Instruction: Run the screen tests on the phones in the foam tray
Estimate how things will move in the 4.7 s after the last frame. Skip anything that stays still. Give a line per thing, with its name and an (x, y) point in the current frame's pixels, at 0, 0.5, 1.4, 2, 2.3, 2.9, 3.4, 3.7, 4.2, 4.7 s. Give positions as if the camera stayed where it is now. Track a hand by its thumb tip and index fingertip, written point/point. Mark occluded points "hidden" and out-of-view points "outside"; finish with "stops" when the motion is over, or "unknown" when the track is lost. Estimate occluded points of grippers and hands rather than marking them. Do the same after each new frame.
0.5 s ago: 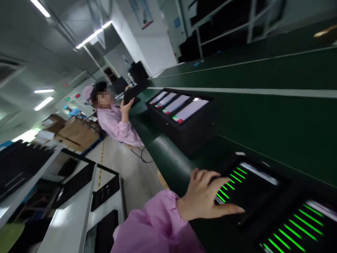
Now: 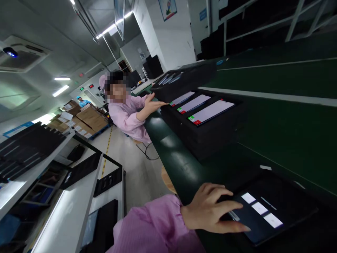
left hand: (250, 234)/(240, 206) (233, 218)/(246, 213) (233, 219)/(241, 211) (257, 232)/(263, 218) outside/(292, 241) outside outside outside outside outside

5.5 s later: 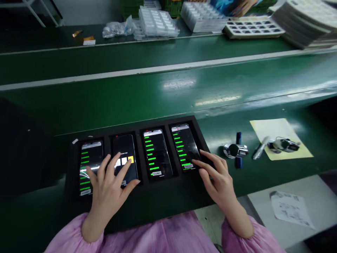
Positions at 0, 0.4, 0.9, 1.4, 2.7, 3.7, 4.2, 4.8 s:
left hand: (134, 178)/(128, 162) (108, 193)/(100, 181) (113, 193)/(105, 178) (129, 188)/(120, 170) (125, 214)/(125, 216) unknown
right hand: (202, 166)/(192, 159) (196, 168)/(189, 160) (164, 171)/(161, 162) (170, 167)/(165, 161) unknown

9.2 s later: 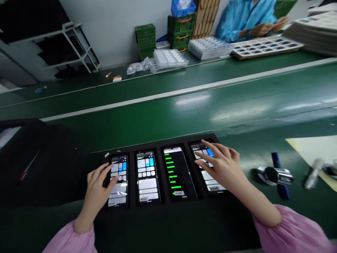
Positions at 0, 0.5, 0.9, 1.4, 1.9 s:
left hand: (114, 176)/(112, 166) (117, 176)/(114, 167) (117, 177)/(115, 167) (124, 176)/(121, 165) (141, 172)/(140, 163)
right hand: (199, 158)/(197, 154) (200, 161)/(197, 155) (165, 160)/(166, 155) (168, 162)/(168, 158) (169, 160)/(168, 159)

